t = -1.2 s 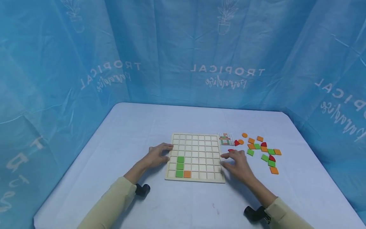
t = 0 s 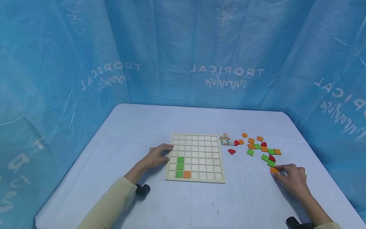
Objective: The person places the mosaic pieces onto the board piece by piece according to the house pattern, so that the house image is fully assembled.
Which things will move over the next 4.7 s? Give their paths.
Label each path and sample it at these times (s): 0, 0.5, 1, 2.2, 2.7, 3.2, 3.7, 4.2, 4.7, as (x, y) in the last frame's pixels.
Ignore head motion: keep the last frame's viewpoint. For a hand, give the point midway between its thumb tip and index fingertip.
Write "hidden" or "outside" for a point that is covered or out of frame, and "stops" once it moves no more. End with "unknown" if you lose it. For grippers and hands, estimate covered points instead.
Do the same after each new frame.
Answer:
orange square tile: (274, 170) (273, 171) (244, 168) (194, 175) stops
right hand: (270, 171) (269, 172) (239, 168) (190, 174) (190, 174) (191, 173) (221, 161) (246, 148) (248, 145)

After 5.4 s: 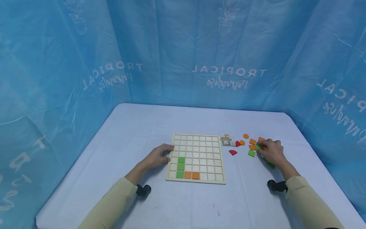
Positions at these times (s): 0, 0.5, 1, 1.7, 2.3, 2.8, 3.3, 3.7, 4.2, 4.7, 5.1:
green square tile: (258, 147) (258, 150) (242, 150) (207, 173) (204, 175) stops
right hand: (253, 146) (253, 148) (237, 150) (202, 172) (197, 175) (196, 174) (195, 175) (194, 175) (211, 163) (241, 152) (247, 152)

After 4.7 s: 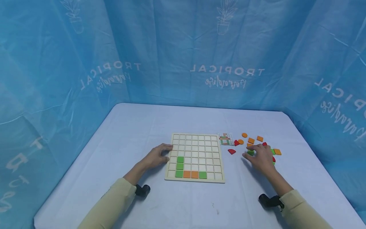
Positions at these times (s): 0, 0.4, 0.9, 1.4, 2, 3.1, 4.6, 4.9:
green square tile: (250, 153) (250, 152) (250, 152) (249, 152) (222, 158) (202, 168) stops
right hand: (240, 151) (245, 151) (246, 151) (245, 151) (217, 158) (198, 167) (251, 154) (256, 155)

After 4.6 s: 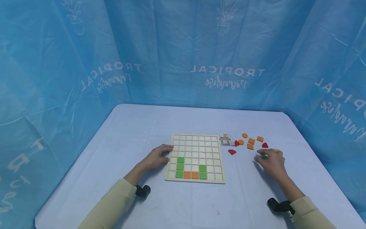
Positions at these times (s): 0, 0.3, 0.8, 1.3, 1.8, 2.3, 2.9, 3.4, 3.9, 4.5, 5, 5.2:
green square tile: (265, 157) (266, 156) (265, 157) (265, 158) (261, 155) (234, 154) (208, 157) (203, 161) stops
right hand: (251, 154) (257, 155) (260, 157) (261, 158) (257, 155) (230, 154) (203, 157) (198, 160) stops

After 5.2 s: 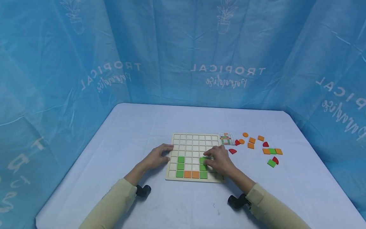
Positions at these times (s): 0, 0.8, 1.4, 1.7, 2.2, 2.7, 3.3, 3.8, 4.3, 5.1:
orange square tile: (250, 146) (250, 146) (250, 146) (251, 146) (251, 146) (244, 144) (210, 149) (188, 152) (181, 153) (181, 153)
right hand: (200, 157) (238, 143) (244, 144) (246, 145) (246, 146) (239, 144) (206, 149) (184, 151) (176, 152) (176, 152)

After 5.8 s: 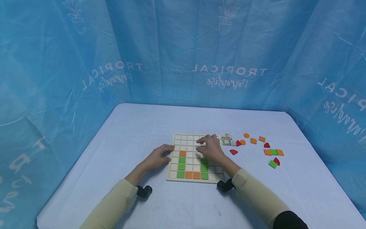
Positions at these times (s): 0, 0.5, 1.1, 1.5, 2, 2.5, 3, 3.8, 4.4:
orange square tile: (253, 141) (253, 141) (253, 141) (253, 141) (252, 142) (249, 141) (228, 142) (195, 150) (190, 153)
right hand: (193, 144) (229, 137) (245, 139) (247, 141) (248, 142) (244, 141) (223, 142) (191, 150) (185, 152)

